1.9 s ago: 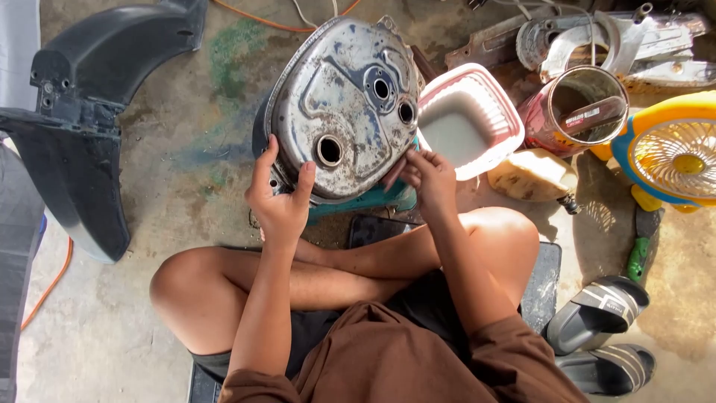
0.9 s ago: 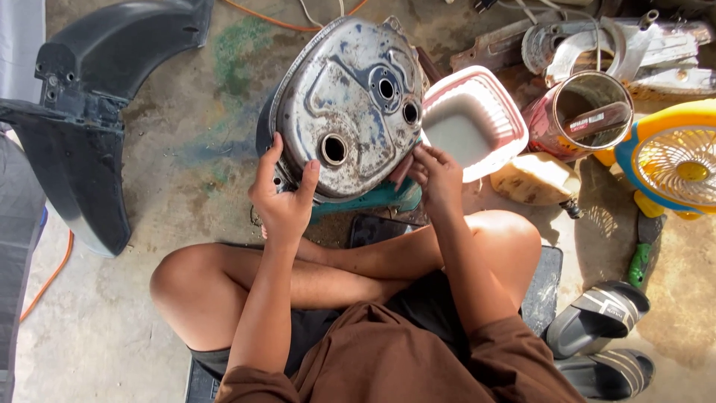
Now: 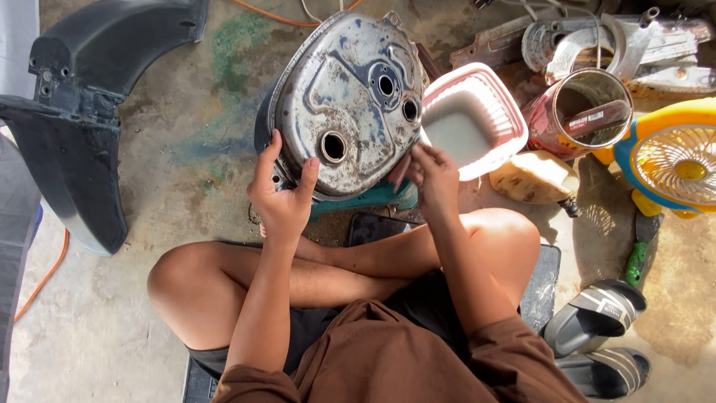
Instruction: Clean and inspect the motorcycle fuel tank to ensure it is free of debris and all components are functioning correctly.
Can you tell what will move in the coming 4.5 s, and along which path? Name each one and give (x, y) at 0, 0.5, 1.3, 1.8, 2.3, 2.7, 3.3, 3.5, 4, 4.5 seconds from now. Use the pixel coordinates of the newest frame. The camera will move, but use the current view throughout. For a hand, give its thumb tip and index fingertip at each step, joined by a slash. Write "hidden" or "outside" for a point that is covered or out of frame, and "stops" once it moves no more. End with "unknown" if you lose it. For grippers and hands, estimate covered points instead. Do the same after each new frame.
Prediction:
folded reddish-brown sandpaper: (399, 170) (404, 168) (402, 169) (399, 175) (393, 180) (402, 170) (395, 177) (402, 168) (393, 178) (389, 182)

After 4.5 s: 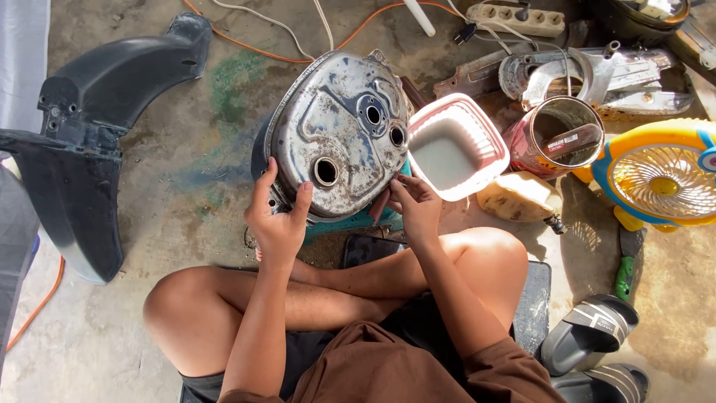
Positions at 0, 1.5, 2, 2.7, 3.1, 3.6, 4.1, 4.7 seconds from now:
blue and silver metal fuel tank: (335, 134) (334, 134) (333, 134) (339, 138) (350, 143) (343, 138) (337, 136) (335, 146)
folded reddish-brown sandpaper: (380, 204) (387, 197) (380, 202) (426, 185) (403, 179) (394, 195) (423, 177) (435, 162)
left hand: (307, 183)/(276, 161) (307, 185)/(276, 160) (306, 182)/(275, 160) (305, 181)/(272, 158) (308, 180)/(276, 159) (305, 188)/(279, 166) (287, 199)/(270, 173) (250, 188)/(248, 164)
right hand: (393, 180)/(398, 176) (398, 177)/(400, 176) (391, 183)/(397, 177) (439, 173)/(445, 162) (410, 164)/(414, 157) (399, 185)/(407, 171) (427, 173)/(425, 160) (443, 148)/(443, 143)

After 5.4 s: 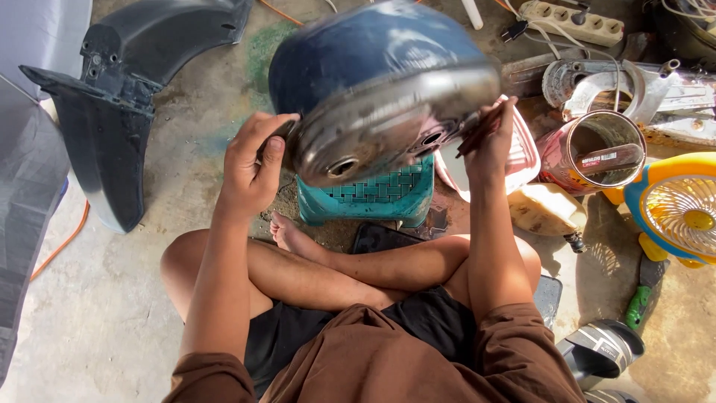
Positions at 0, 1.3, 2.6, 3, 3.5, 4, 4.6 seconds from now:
blue and silver metal fuel tank: (380, 92) (392, 139) (364, 132) (360, 132) (367, 136) (365, 136) (365, 123)
folded reddish-brown sandpaper: (479, 131) (486, 95) hidden (484, 74) (434, 167) (408, 190) (409, 193)
left hand: (273, 135)/(293, 115) (189, 162)/(265, 167) (267, 152)/(265, 133) (280, 169)/(279, 164) (324, 202)/(309, 179) stops
right hand: (518, 97)/(488, 120) (486, 147)/(467, 147) (476, 68)/(457, 60) (477, 62)/(467, 63) (435, 157)/(444, 148) (412, 192)/(412, 192) (413, 188)/(409, 193)

